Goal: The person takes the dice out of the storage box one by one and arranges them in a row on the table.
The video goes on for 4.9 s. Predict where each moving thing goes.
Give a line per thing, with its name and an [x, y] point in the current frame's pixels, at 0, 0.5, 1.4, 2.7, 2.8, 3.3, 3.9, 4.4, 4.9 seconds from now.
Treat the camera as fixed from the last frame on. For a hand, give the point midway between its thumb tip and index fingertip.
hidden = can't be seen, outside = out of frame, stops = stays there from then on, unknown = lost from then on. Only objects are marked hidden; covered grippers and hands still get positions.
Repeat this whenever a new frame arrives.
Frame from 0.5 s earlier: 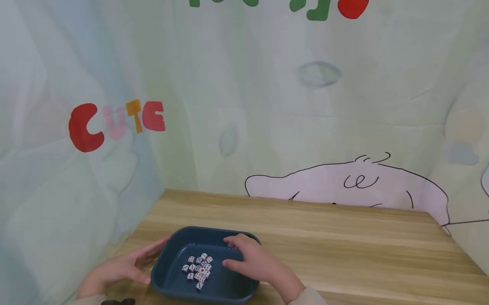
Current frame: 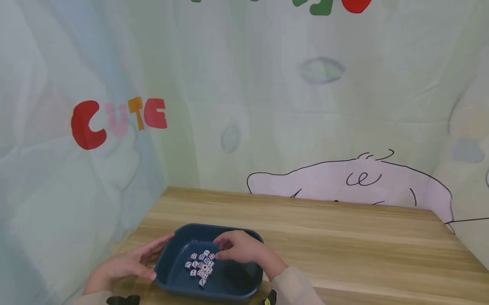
small white die: [212, 256] [212, 256] [211, 257] [214, 255] [214, 253] [233, 239] [268, 239] [273, 258] [272, 265]
right hand: [207, 249] [205, 253] [205, 256] [207, 256] [207, 254] [224, 239] [258, 241] [263, 260] [263, 266]

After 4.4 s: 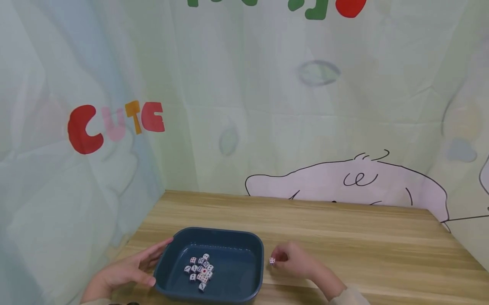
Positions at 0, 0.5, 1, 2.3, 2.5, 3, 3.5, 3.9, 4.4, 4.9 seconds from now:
small white die: [209, 274] [209, 274] [209, 274] hidden hidden [208, 276] [210, 276] [210, 277] [210, 279] [220, 258]
right hand: [263, 262] [263, 268] [262, 266] [198, 271] [197, 278] [200, 277] [202, 276] [202, 277] [202, 278] [211, 259]

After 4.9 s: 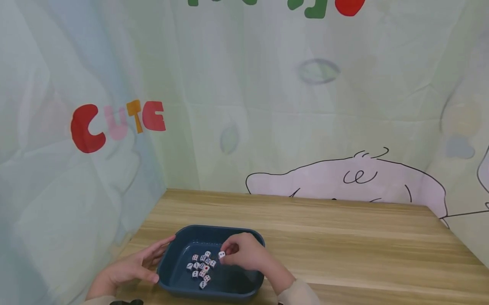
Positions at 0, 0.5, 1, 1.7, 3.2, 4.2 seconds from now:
small white die: [222, 255] [262, 238] [278, 252] [279, 262] [278, 265] [278, 265]
right hand: [213, 256] [251, 239] [268, 254] [269, 263] [263, 236] [216, 252]

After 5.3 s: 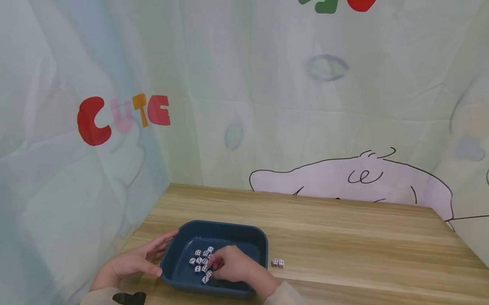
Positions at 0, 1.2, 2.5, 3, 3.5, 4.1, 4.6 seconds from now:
small white die: [209, 274] [209, 274] [235, 248] [270, 242] [286, 254] [287, 261] [287, 263]
right hand: [204, 271] [202, 272] [226, 248] [259, 242] [276, 255] [278, 263] [278, 265]

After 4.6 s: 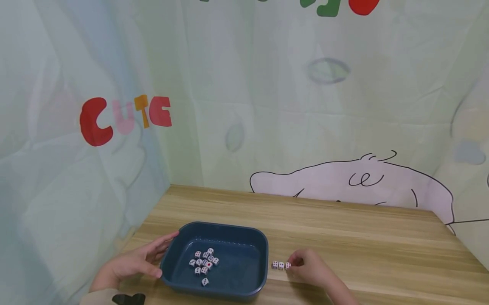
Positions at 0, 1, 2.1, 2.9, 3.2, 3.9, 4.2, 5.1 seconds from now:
right hand: [278, 267] [272, 242] [224, 248] [204, 267] [200, 273] [199, 279] stops

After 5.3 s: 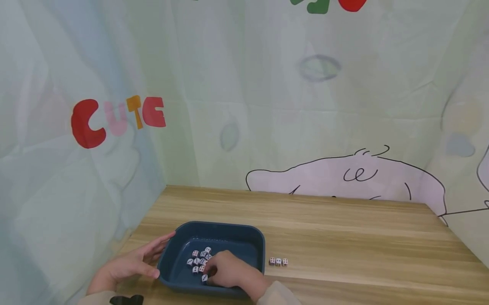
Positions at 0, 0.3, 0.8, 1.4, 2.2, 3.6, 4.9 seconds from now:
small white die: [205, 278] [207, 271] [231, 247] [261, 241] [291, 252] [292, 263] [291, 263]
right hand: [198, 277] [201, 271] [222, 248] [251, 241] [280, 254] [283, 265] [251, 235]

